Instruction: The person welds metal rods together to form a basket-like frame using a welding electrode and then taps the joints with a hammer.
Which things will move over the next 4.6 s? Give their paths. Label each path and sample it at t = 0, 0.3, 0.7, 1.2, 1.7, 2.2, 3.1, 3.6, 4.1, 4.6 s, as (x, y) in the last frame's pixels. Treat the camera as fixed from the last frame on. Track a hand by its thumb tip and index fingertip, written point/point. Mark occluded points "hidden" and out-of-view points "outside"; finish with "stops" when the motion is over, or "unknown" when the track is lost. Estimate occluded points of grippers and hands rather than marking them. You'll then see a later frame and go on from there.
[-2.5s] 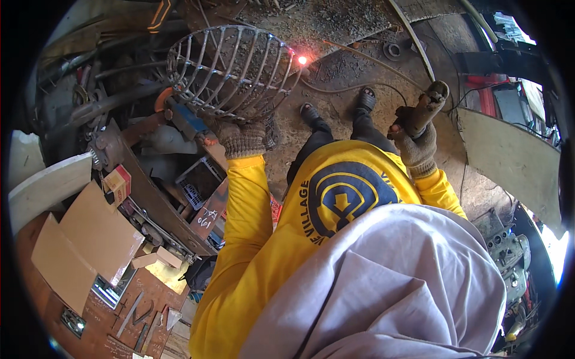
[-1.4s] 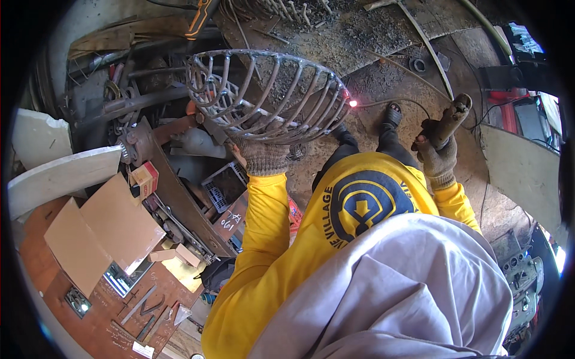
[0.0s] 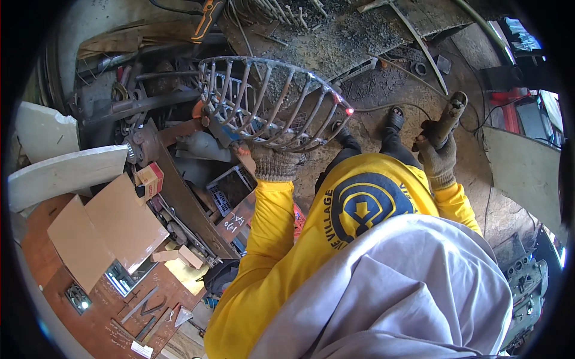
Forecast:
welded metal rod basket frame: hidden (274, 103) (271, 96) (261, 93) (264, 96) (257, 101) (284, 117) (294, 112) (292, 111) (276, 110)
welding electrode holder with cable: (448, 120) (448, 117) (446, 114) (445, 111) (448, 116) (454, 118) (453, 117) (453, 111) (464, 112) hidden
right hand: (420, 138)/(424, 124) (419, 136)/(423, 122) (418, 133)/(423, 119) (417, 131)/(421, 118) (419, 134)/(424, 120) (423, 134)/(427, 120) (422, 132)/(427, 120) (422, 129)/(427, 117) (432, 127)/(438, 112) unknown

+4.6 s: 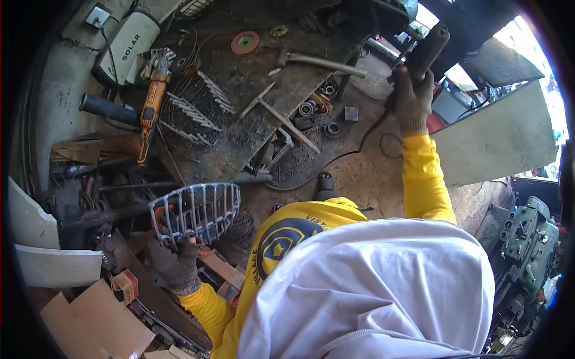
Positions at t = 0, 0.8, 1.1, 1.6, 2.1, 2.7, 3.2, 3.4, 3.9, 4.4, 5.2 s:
welded metal rod basket frame: (196, 214) (194, 217) (195, 211) (196, 218) (198, 215) (201, 221) (186, 202) (202, 183) (200, 182) (202, 190) (200, 189)
welding electrode holder with cable: (424, 56) (420, 29) (415, 33) (410, 41) stops
T-shaped metal chipping hammer: (280, 118) (280, 118) (280, 118) (280, 118) (280, 118) (275, 115) (280, 115) (276, 114) (255, 150) (248, 162) (255, 165)
left hand: (196, 238)/(165, 233) (187, 249)/(148, 247) (175, 249)/(146, 244) (172, 259)/(147, 248) (173, 257)/(159, 249) (182, 257)/(167, 257) (211, 231)/(178, 227) (227, 218)/(223, 216) (214, 221)/(197, 215) (191, 213)/(197, 209) (202, 214)/(177, 215)
right hand: (397, 68)/(409, 65) (401, 18)/(416, 23) (400, 22)/(415, 26) (398, 29)/(414, 31) (369, 55)/(384, 45) (289, 136)/(292, 135) (297, 135)/(297, 143) (298, 138)/(298, 143) (285, 164)/(284, 155) (283, 164)/(274, 149) (290, 175)/(284, 162)

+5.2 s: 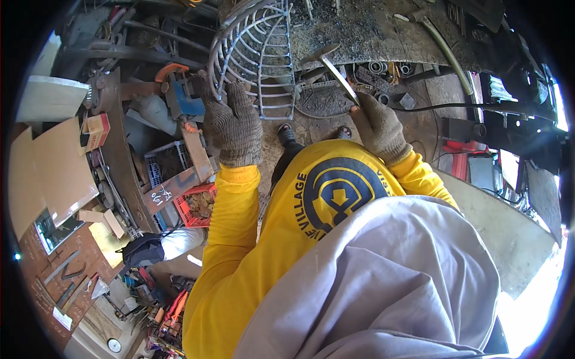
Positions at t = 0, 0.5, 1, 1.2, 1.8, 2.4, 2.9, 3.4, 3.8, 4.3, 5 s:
welded metal rod basket frame: (254, 56) (255, 54) (266, 47) (272, 45) (271, 49) (279, 50) (278, 48) (278, 47) (286, 49) (287, 46) (282, 40)
T-shaped metal chipping hammer: (335, 74) (331, 72) (332, 66) (318, 70) (330, 66) (332, 86) (328, 88) (325, 92) (337, 85) (343, 76) (327, 81)
left hand: (237, 83)/(204, 69) (241, 81)/(200, 68) (249, 80)/(209, 66) (251, 81)/(210, 64) (252, 83)/(215, 67) (252, 86)/(213, 70) unknown
right hand: (355, 110)/(356, 94) (342, 111)/(346, 87) (346, 110)/(350, 82) (343, 111)/(345, 84) (346, 116)/(348, 88) (350, 128)/(352, 104) (351, 128)/(352, 102) (351, 131)/(353, 109) (352, 133)/(355, 107) (355, 129)/(359, 109) (352, 122)/(353, 103)

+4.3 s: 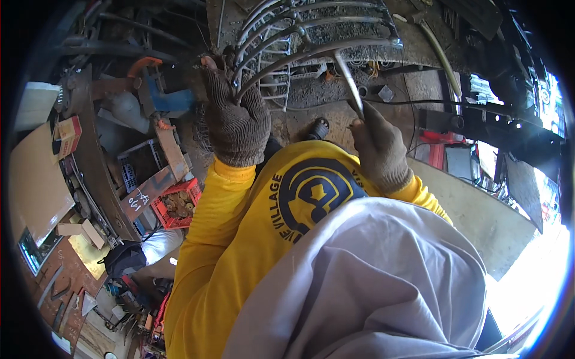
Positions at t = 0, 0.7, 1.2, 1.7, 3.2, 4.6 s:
welded metal rod basket frame: (289, 41) (286, 34) (248, 49) (251, 47) (254, 49) (258, 42)
T-shaped metal chipping hammer: (346, 76) (328, 82) (334, 59) (316, 68) (314, 57) (337, 58)
left hand: (247, 82)/(204, 60) (247, 72)/(205, 53) (217, 63)/(190, 34) (218, 57)/(189, 29) (219, 66)/(193, 43) (224, 68)/(200, 47)
right hand: (353, 131)/(355, 109) (350, 123)/(349, 103) (349, 108)/(351, 87) (331, 112)/(335, 84) (332, 102)/(332, 77) (336, 98)/(341, 74)

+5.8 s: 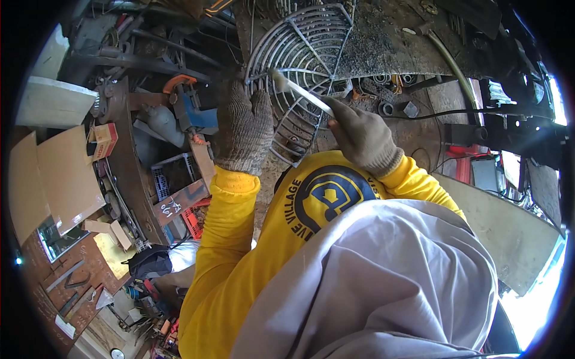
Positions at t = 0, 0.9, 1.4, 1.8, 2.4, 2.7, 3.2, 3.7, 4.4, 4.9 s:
welded metal rod basket frame: (298, 76) (279, 81) (278, 69) (278, 74) (282, 70) (281, 68) (278, 65) (277, 69) (280, 62) (275, 61)
T-shaped metal chipping hammer: (301, 92) (360, 68) (370, 81) (337, 89) (326, 70) (329, 69) (318, 72) (337, 72) (293, 52) (293, 55)
left hand: (264, 90)/(246, 72) (249, 95)/(245, 86) (249, 89)/(244, 77) (250, 96)/(247, 84) (255, 90)/(255, 77) (261, 88)/(248, 65) (251, 81)/(240, 62) (249, 88)/(236, 63) (255, 80)/(236, 58) (252, 80)/(236, 59)
right hand: (337, 127)/(333, 101) (367, 109)/(366, 96) (376, 118)/(375, 104) (356, 121)/(355, 105) (352, 104)/(349, 79) (355, 98)/(351, 75) (353, 97)/(348, 75) (360, 101)/(357, 80) (332, 79)/(326, 56) (331, 79)/(327, 56)

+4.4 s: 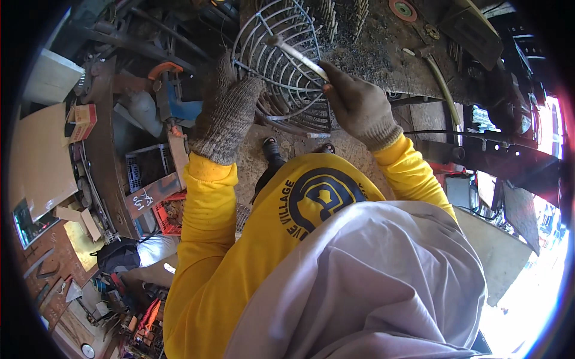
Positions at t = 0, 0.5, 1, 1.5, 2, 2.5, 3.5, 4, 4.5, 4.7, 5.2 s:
welded metal rod basket frame: (281, 65) (277, 63) (280, 67) (274, 79) (274, 83) (275, 84) (258, 126) (265, 150) (218, 207) (210, 213) (245, 243)
T-shaped metal chipping hammer: (298, 57) (298, 60) (311, 34) (336, 87) (305, 125) (313, 133) (401, 100) stops
left hand: (254, 79)/(236, 53) (251, 79)/(237, 54) (247, 83)/(229, 56) (236, 100)/(230, 69) (228, 94)/(222, 70) (226, 96)/(225, 71) (212, 168)/(183, 130) (237, 174)/(217, 144) (231, 219)/(221, 205) (228, 227)/(221, 214) (230, 243)/(220, 233)
right hand: (331, 90)/(328, 65) (329, 89)/(329, 66) (332, 76)/(334, 54) (352, 119)/(351, 98) (336, 142)/(326, 118) (350, 140)/(338, 120) (404, 107)/(422, 84) (287, 249)/(283, 203) (250, 251)/(247, 236) (242, 242)/(246, 233) (215, 239)/(229, 218)

